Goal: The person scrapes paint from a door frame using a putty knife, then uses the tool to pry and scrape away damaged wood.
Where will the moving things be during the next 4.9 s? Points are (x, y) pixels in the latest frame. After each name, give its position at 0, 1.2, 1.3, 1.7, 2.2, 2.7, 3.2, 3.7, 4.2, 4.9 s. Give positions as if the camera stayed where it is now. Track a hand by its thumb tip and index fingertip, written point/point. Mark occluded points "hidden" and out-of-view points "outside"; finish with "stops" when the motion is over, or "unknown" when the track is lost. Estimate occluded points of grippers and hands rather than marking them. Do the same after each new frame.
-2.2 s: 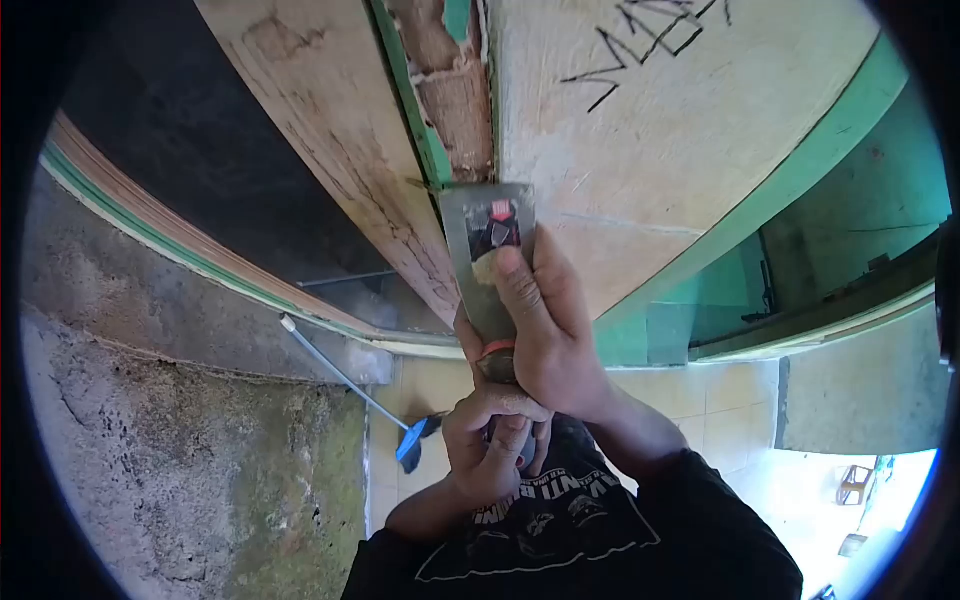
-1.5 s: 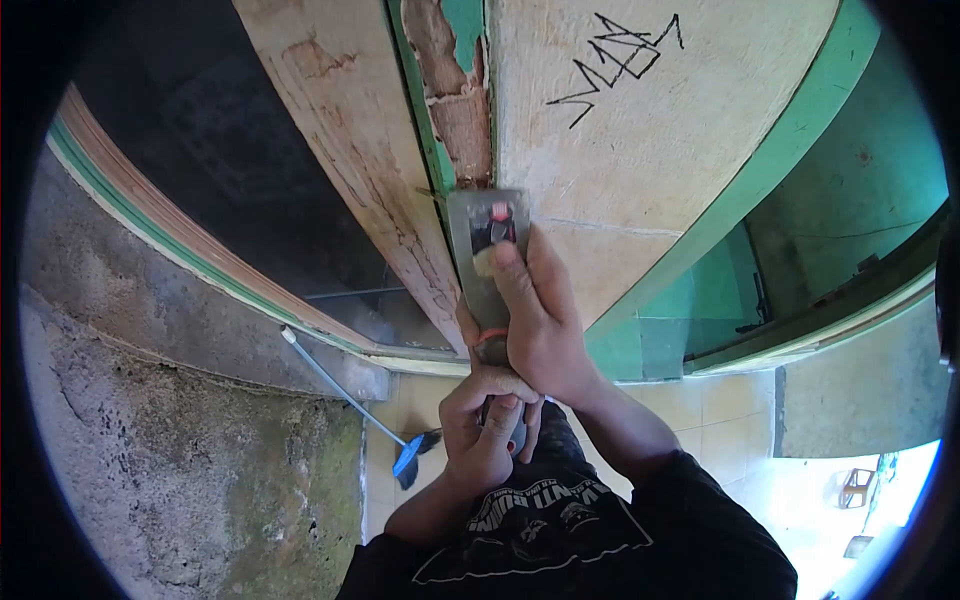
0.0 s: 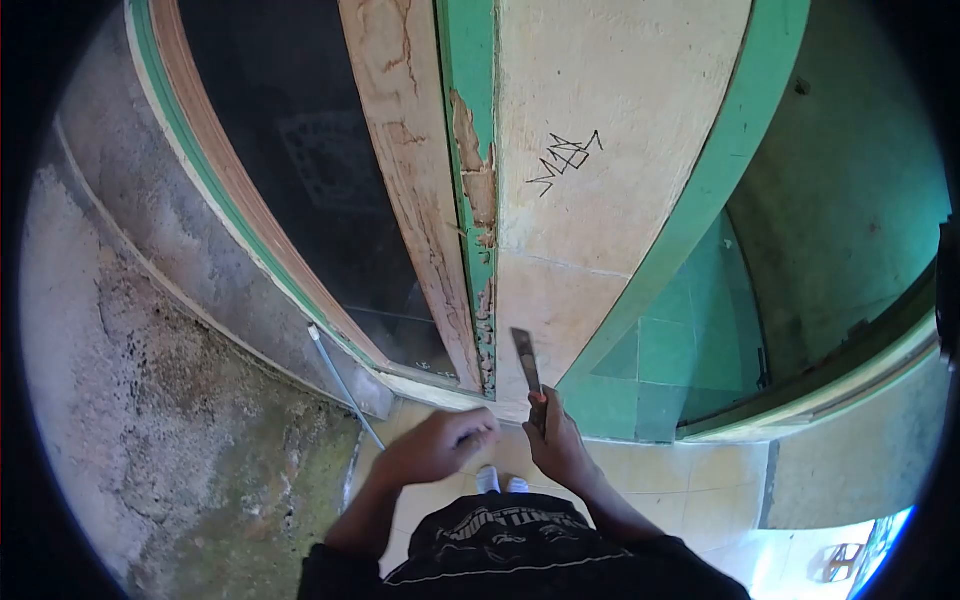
putty knife with orange and dark handle: (530, 372) (494, 311) stops
left hand: (490, 439)/(491, 434) (510, 265)/(519, 284) (514, 268)/(520, 284) (514, 263)/(517, 283) (514, 262)/(518, 274) (515, 263)/(517, 276) (514, 261)/(514, 280) (513, 262)/(516, 277) (514, 258)/(517, 270) (513, 260)/(517, 269)
right hand: (528, 425)/(537, 391) (482, 374)/(515, 343) (480, 374)/(513, 341) (477, 375)/(510, 335) stops

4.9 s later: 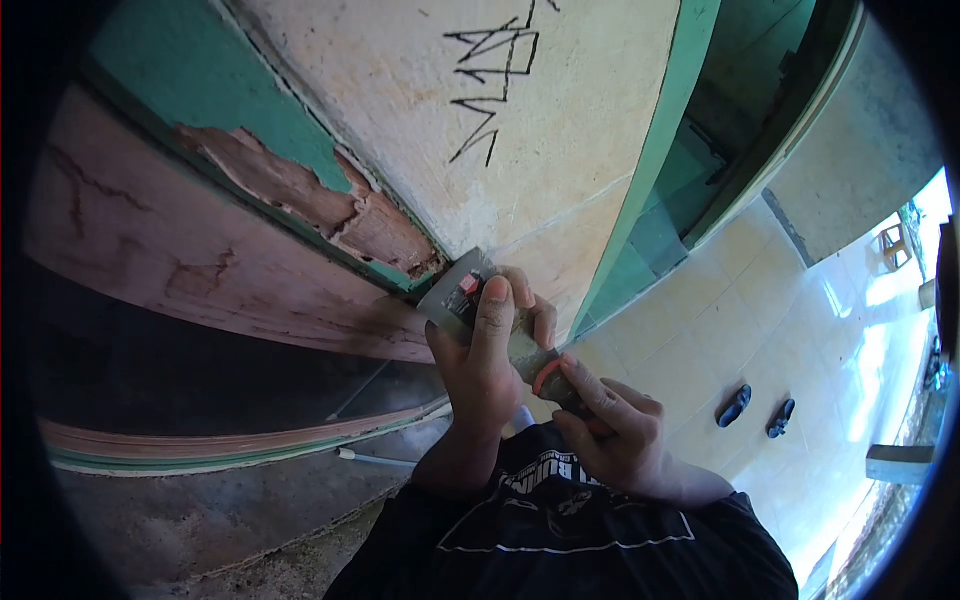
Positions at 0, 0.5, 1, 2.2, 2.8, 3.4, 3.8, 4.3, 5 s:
putty knife with orange and dark handle: (521, 343) (553, 328) (511, 341) (513, 335) (513, 332) (513, 329) (508, 321) (522, 309) (536, 311)
left hand: (497, 280)/(509, 284) (576, 291)/(582, 310) (477, 269)/(496, 271) (462, 243)/(501, 271) (458, 235)/(502, 261) (456, 228)/(500, 254) (453, 211)/(495, 241) (484, 249)/(524, 251) (493, 437)/(489, 430)
right hand: (556, 421)/(565, 356) (578, 404)/(588, 350) (559, 426)/(562, 362) (562, 424)/(562, 365) (564, 422)/(561, 364) (566, 422)/(566, 362) (569, 418)/(567, 355) (591, 405)/(589, 335) (584, 386)/(584, 323)

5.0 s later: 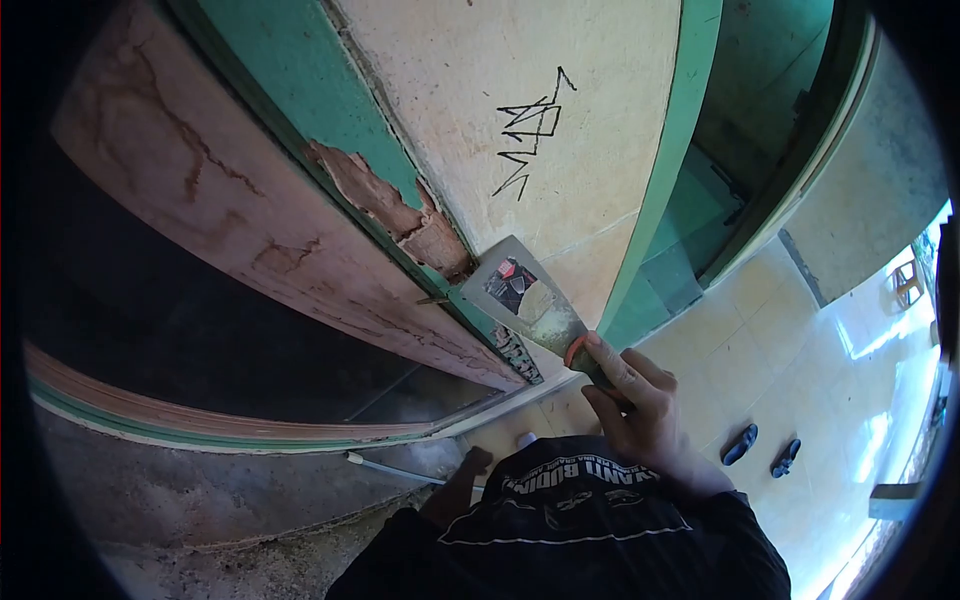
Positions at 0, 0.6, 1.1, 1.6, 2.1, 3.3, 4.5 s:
putty knife with orange and dark handle: (550, 322) (531, 323) (533, 332) (560, 335) (540, 338) (527, 341) (526, 336)
left hand: (499, 457)/(496, 450) (518, 430)/(517, 419) (512, 432)/(515, 428) (549, 389)/(554, 374) (518, 275)/(546, 252) (489, 265)/(521, 284) (486, 259)/(517, 281)
right hand: (587, 391)/(589, 333) (576, 398)/(577, 335) (576, 407)/(575, 342) (614, 417)/(619, 355) (581, 442)/(588, 377) (564, 424)/(571, 374) (566, 419)/(574, 366)

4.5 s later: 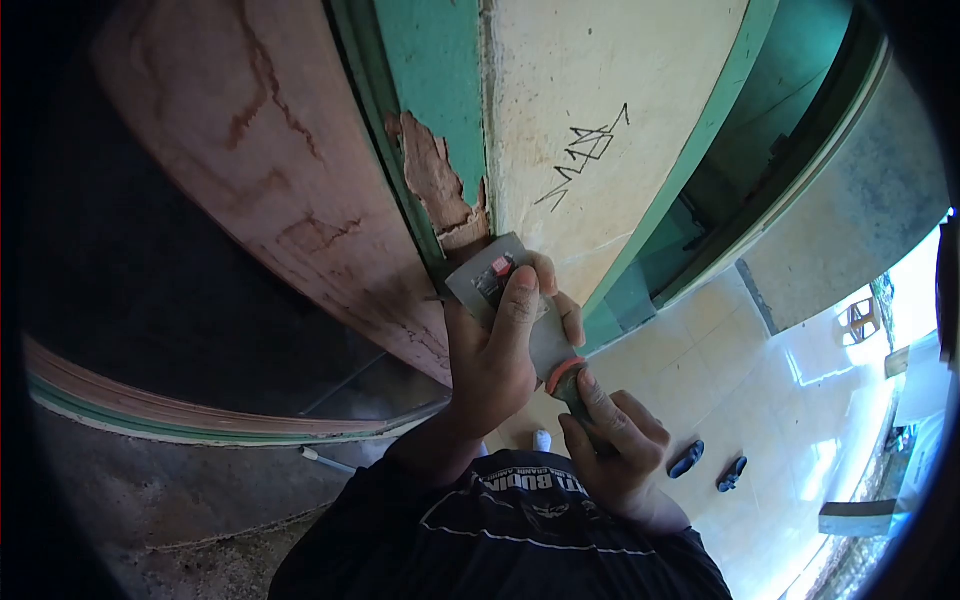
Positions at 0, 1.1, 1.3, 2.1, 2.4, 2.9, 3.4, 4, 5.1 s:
left hand: (526, 264)/(546, 287) (531, 241)/(549, 272) (528, 244)/(552, 275) (533, 282)/(550, 297) (519, 272)/(543, 289) (524, 254)/(548, 274) (518, 261)/(542, 282) (518, 255)/(542, 283) (524, 244)/(546, 273)

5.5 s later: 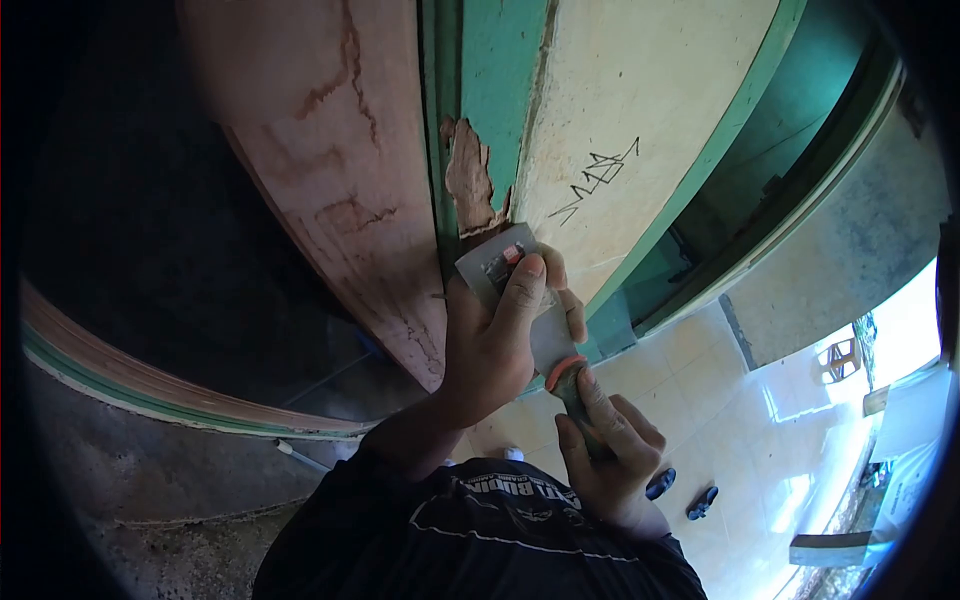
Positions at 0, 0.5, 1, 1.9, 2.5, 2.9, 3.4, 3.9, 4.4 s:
putty knife with orange and dark handle: (546, 331) (556, 314) (558, 318) (541, 326) (539, 319) (553, 333) (536, 346) (524, 373) (587, 360)
left hand: (533, 242)/(554, 273) (549, 229)/(567, 266) (557, 231)/(562, 252) (531, 229)/(544, 257) (545, 224)/(552, 254) (573, 251)/(573, 280) (540, 274)/(561, 304) (534, 344)/(545, 357) (446, 314)/(434, 290)
right hand: (559, 421)/(581, 371) (566, 405)/(594, 354) (567, 413)/(594, 355) (557, 421)/(579, 368) (548, 422)/(578, 366) (536, 416)/(579, 362) (541, 428)/(563, 382) (550, 434)/(558, 388) (600, 425)/(618, 376)

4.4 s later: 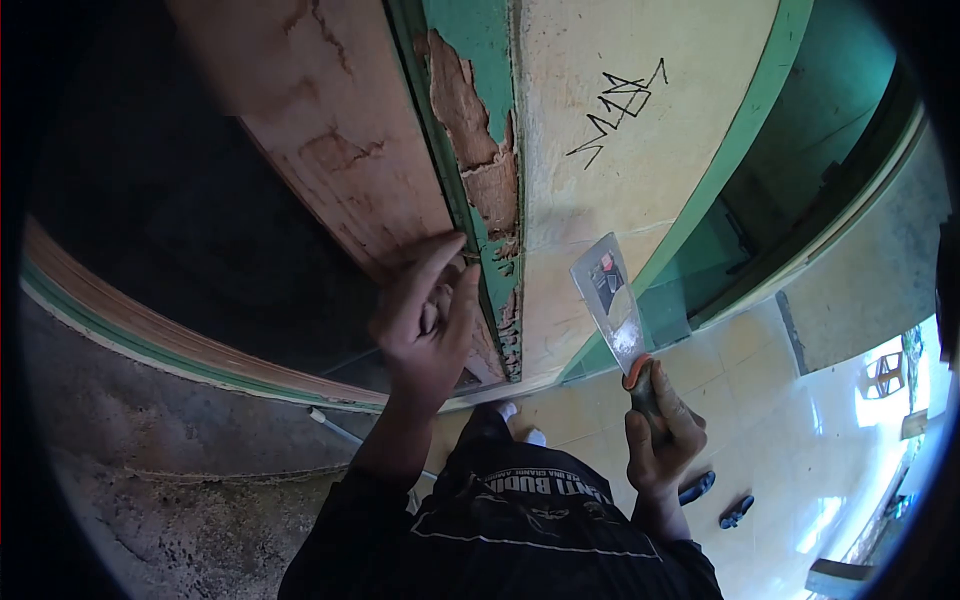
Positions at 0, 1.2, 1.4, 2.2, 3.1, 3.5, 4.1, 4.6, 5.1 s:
putty knife with orange and dark handle: (624, 337) (613, 343) (607, 341) (581, 306) (582, 301) (575, 306) (576, 303) (585, 291) (584, 297)
left hand: (464, 273)/(450, 246) (490, 258)/(486, 249) (493, 259)/(495, 255) (577, 226)/(598, 245) (576, 220)/(594, 241) (579, 233)/(592, 252) (588, 232)/(601, 247) (604, 210)/(608, 228) (605, 214)/(610, 232)
right hand: (632, 415)/(657, 359) (619, 418)/(649, 368) (617, 418)/(648, 367) (589, 406)/(616, 348) (586, 403)/(614, 347) (581, 403)/(606, 351) (578, 401)/(605, 350) (586, 398)/(615, 343) (590, 401)/(615, 344)

